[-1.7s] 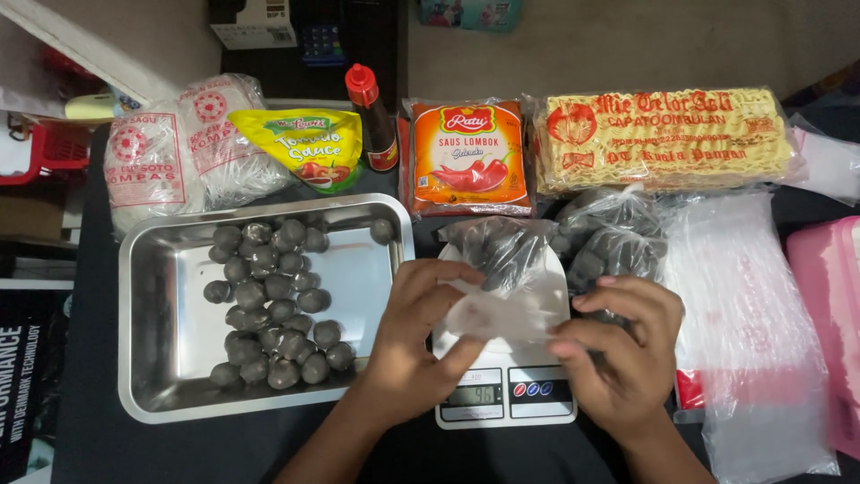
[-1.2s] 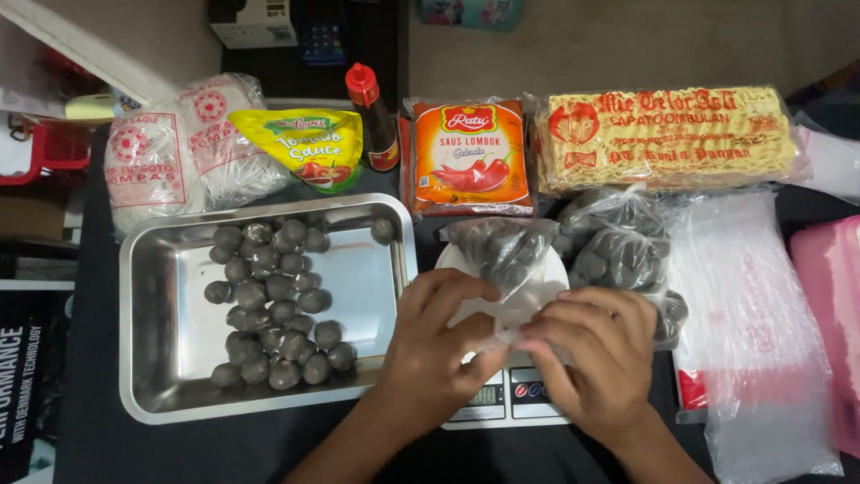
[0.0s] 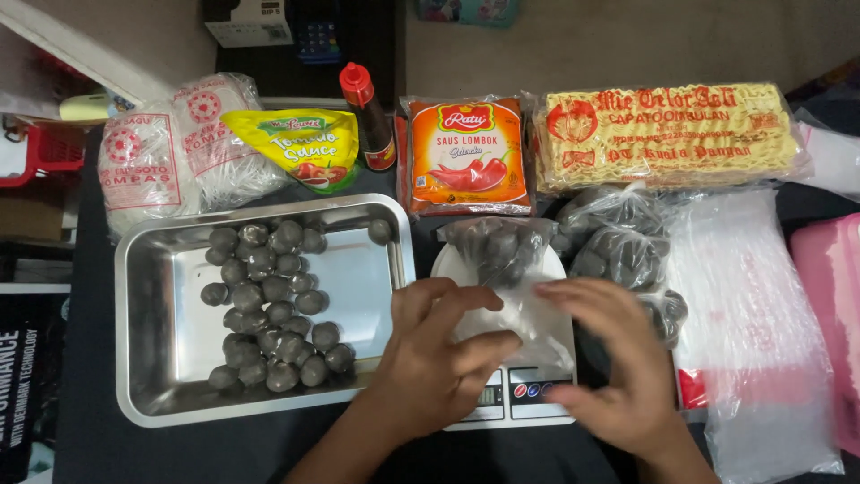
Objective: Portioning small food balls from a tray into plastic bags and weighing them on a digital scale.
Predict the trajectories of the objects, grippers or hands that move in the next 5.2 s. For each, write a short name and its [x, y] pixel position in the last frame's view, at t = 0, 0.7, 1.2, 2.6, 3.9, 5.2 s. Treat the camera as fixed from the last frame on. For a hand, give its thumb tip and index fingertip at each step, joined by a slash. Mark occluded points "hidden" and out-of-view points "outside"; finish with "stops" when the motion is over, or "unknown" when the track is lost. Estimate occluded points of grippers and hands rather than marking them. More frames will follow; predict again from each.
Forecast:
clear plastic bag of dark food balls: [507, 273] [507, 275] [502, 274] [501, 283] [519, 326] [536, 327]
left hand: [502, 344]/[512, 341] [500, 342]/[507, 341] [494, 373]/[499, 362] [507, 386]/[494, 364] [540, 425]/[522, 417] [527, 391]/[524, 315]
right hand: [547, 398]/[549, 299] [570, 370]/[570, 367] [562, 441]/[571, 385] [531, 424]/[545, 333] [668, 420]/[649, 407] [591, 327]/[578, 288]

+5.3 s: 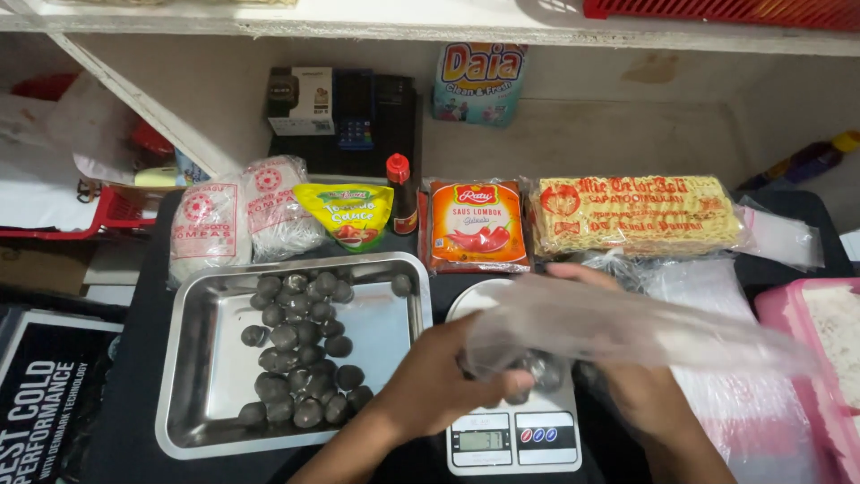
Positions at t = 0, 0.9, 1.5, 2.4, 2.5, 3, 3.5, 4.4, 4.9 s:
clear plastic bag of dark food balls: [537, 352] [493, 313] [489, 313] [470, 313] [471, 316] [484, 322] [501, 319] [515, 324] [516, 339]
left hand: [526, 380]/[523, 348] [503, 364]/[485, 303] [491, 361]/[472, 301] [485, 357]/[459, 300] [481, 356]/[460, 302] [493, 365]/[478, 309] [506, 350]/[491, 302] [517, 362]/[503, 315] [505, 354]/[506, 333]
right hand: [576, 354]/[562, 325] [508, 371]/[507, 303] [505, 375]/[517, 305] [509, 359]/[524, 292] [499, 362]/[514, 300] [508, 370]/[513, 315] [515, 379]/[520, 312] [529, 372]/[530, 327] [554, 345]/[540, 329]

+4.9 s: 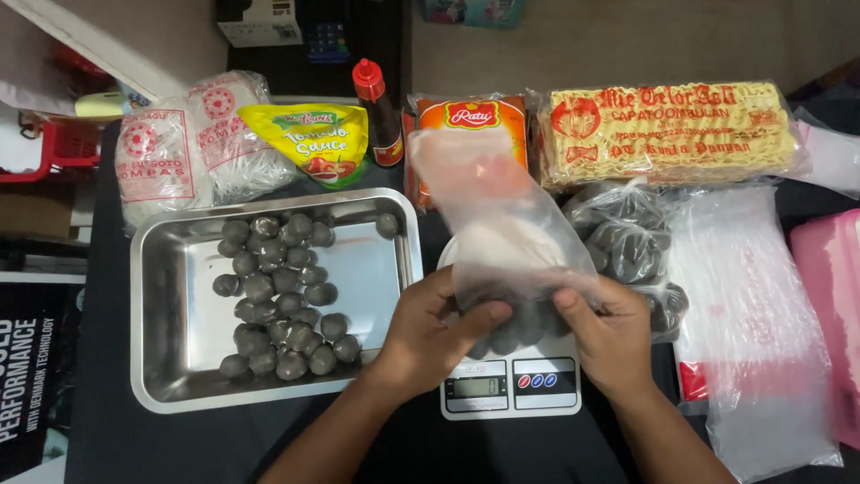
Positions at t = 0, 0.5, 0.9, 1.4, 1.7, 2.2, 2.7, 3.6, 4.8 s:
clear plastic bag of dark food balls: [517, 289] [501, 272] [508, 274] [503, 292] [502, 298] [507, 275] [514, 285] [587, 311] [577, 304]
left hand: [503, 308]/[506, 283] [517, 328]/[504, 260] [510, 312]/[496, 257] [485, 286]/[483, 261] [482, 284]/[487, 256] [487, 295]/[491, 280] [499, 313]/[489, 279] [555, 360]/[573, 339] [517, 324]/[505, 315]
right hand: [561, 296]/[546, 276] [532, 313]/[546, 243] [525, 317]/[532, 265] [550, 288]/[533, 276] [543, 291]/[523, 270] [548, 301]/[539, 258] [546, 317]/[534, 310] [646, 336]/[701, 238] [655, 276]/[661, 218]

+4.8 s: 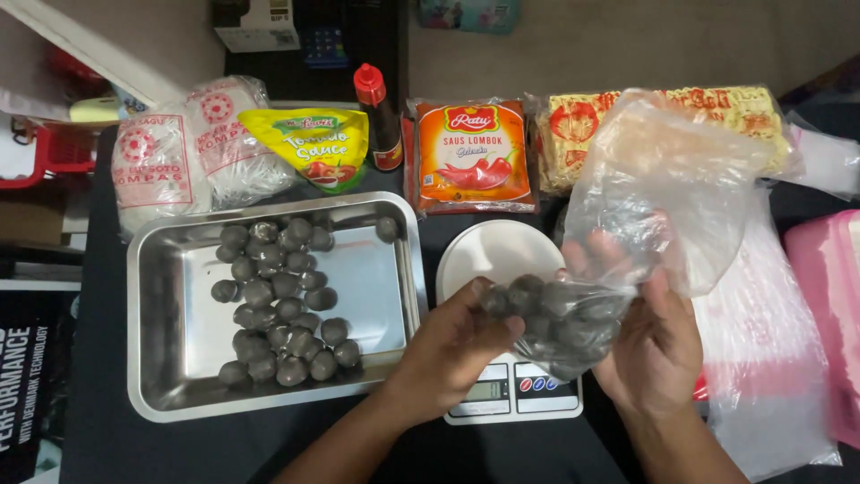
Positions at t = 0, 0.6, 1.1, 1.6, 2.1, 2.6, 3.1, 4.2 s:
clear plastic bag of dark food balls: [578, 307] [580, 311] [590, 318] [546, 291] [539, 293] [528, 286] [516, 281] [516, 286]
left hand: [518, 328]/[507, 318] [473, 343]/[471, 257] [523, 341]/[539, 307] [490, 304]/[501, 271] [474, 308]/[503, 282] [472, 289]/[459, 266] [475, 303]/[476, 263] [465, 287]/[470, 271]
right hand: [655, 278]/[659, 220] [661, 285]/[630, 237] [680, 288]/[655, 226] [670, 287]/[664, 266] [694, 265]/[694, 229] [721, 271]/[700, 228] [713, 268]/[697, 232] [678, 285]/[663, 236]

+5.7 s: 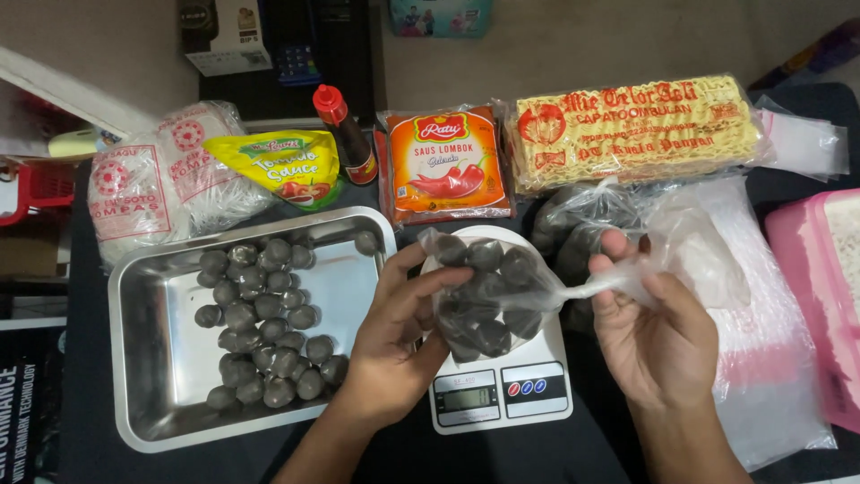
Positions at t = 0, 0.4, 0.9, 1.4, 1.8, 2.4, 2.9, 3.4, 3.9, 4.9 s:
clear plastic bag of dark food balls: [494, 292] [487, 297] [491, 278] [464, 289] [483, 286] [462, 281] [466, 268] [446, 283] [446, 299] [466, 287]
left hand: [454, 326]/[463, 279] [448, 304]/[448, 287] [446, 326]/[458, 272] [423, 286]/[411, 261] [421, 350]/[444, 279] [414, 281]/[414, 262] [413, 320]/[434, 276] [405, 285]/[374, 242] [402, 303]/[426, 292] [454, 333]/[437, 264]
right hand: [646, 276]/[628, 245] [650, 278]/[627, 253] [651, 265]/[656, 257] [639, 307]/[645, 273] [652, 293]/[668, 262] [782, 287]/[635, 273] [710, 259]/[645, 294] [583, 311]/[580, 296] [587, 301]/[550, 314] [605, 323]/[621, 292]

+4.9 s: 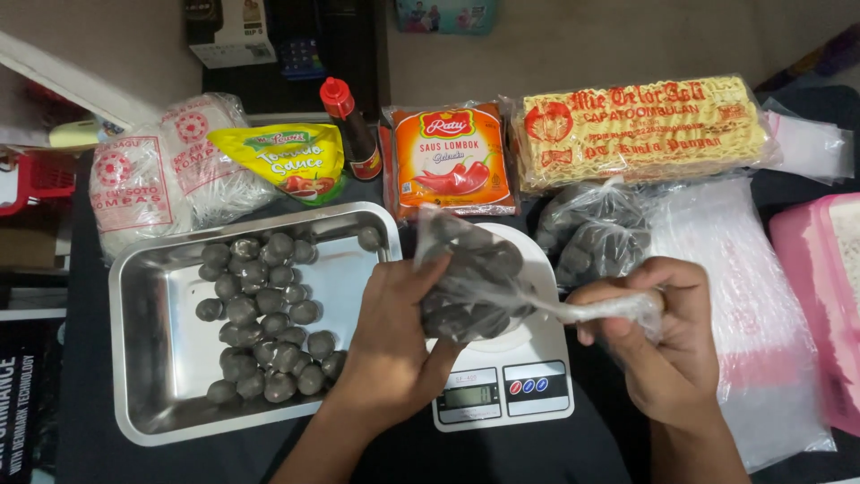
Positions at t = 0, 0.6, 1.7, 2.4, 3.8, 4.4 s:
clear plastic bag of dark food balls: [473, 285] [478, 314] [500, 349] [517, 332] [638, 388] [649, 366]
left hand: [460, 332]/[444, 262] [440, 297]/[452, 268] [453, 328]/[479, 303] [474, 335]/[479, 297] [602, 404]/[618, 352] [627, 389]/[630, 354]
right hand: [613, 324]/[629, 293] [602, 272]/[603, 257] [543, 318]/[549, 294] [513, 327]/[507, 311] [664, 414]/[656, 357] [679, 387]/[673, 340]

